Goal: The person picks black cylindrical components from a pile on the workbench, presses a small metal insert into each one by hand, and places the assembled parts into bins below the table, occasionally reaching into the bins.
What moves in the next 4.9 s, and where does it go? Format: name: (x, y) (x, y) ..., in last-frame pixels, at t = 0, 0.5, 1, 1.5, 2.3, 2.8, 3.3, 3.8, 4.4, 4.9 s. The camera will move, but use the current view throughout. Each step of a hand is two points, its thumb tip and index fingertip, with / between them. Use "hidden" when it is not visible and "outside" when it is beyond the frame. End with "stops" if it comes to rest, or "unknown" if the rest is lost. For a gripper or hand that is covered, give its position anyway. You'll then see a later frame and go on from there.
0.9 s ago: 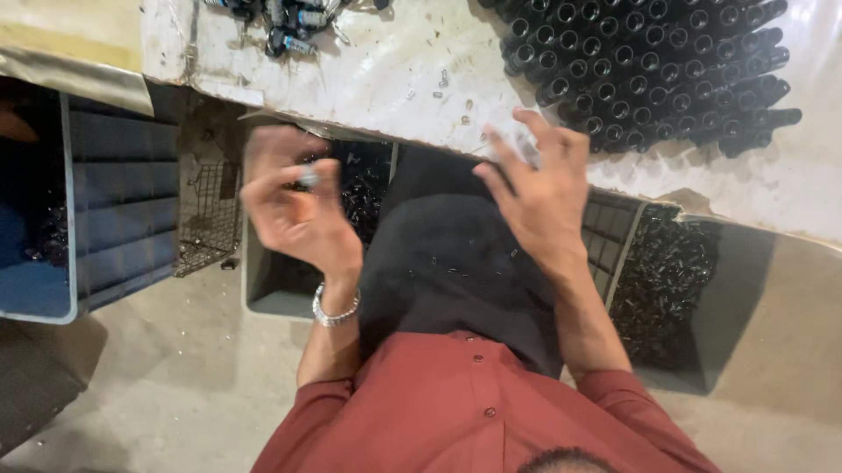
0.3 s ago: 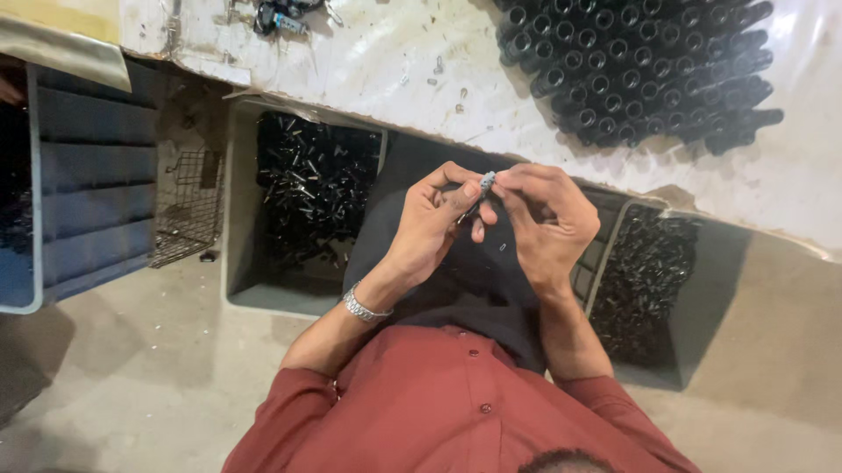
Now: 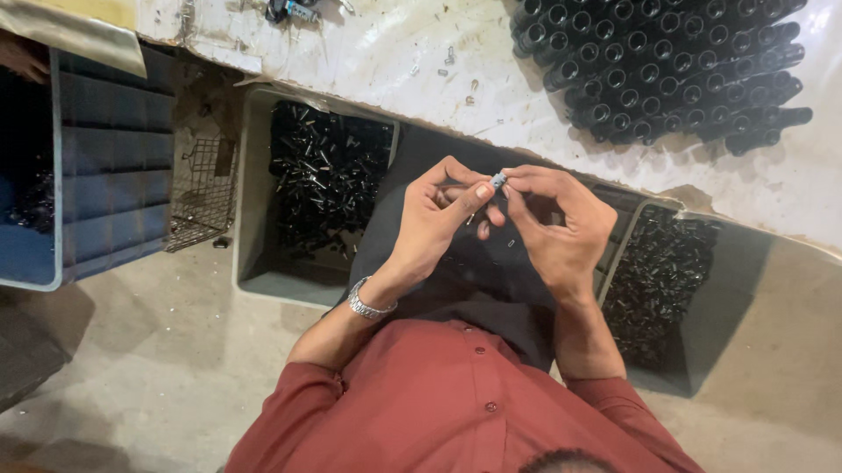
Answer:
small blue-grey insert with wires: (496, 183) (515, 188) (531, 210) (597, 187) (420, 204) hidden hidden hidden hidden hidden
small blue-grey insert with wires: hidden hidden hidden hidden hidden hidden hidden (489, 177) (502, 190) (587, 190)
left hand: (484, 187)/(487, 186) (499, 188)/(500, 191) (516, 215)/(512, 212) (534, 69)/(521, 42) (398, 189)/(407, 156) (297, 32)/outside unknown
right hand: (509, 189)/(516, 180) (526, 194)/(537, 187) (531, 205)/(534, 196) (603, 197)/(595, 178) (461, 197)/(466, 180) (516, 164)/(521, 160) (501, 165)/(509, 166) (499, 176)/(510, 172) (513, 194)/(521, 179) (595, 187)/(583, 174)

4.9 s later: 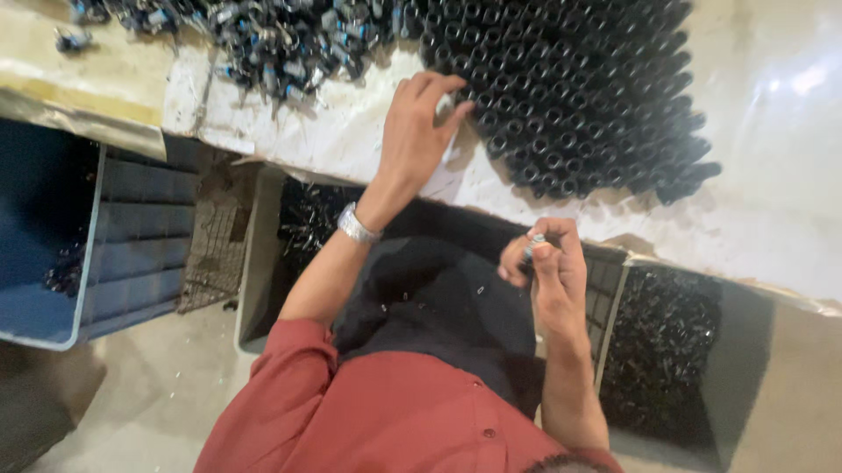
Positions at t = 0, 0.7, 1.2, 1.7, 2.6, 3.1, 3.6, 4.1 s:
black cylindrical housing: (451, 102) hidden hidden hidden (359, 131) (351, 140) stops
left hand: (465, 112)/(455, 90) (428, 275)/(453, 220) (307, 238)/(296, 227) unknown
right hand: (539, 244)/(530, 233) (428, 257)/(444, 244) (360, 243)/(357, 233) (373, 242)/(368, 237) (434, 227)/(428, 224) (375, 205)/(384, 172) (370, 204)/(389, 178) (384, 239)/(364, 220)

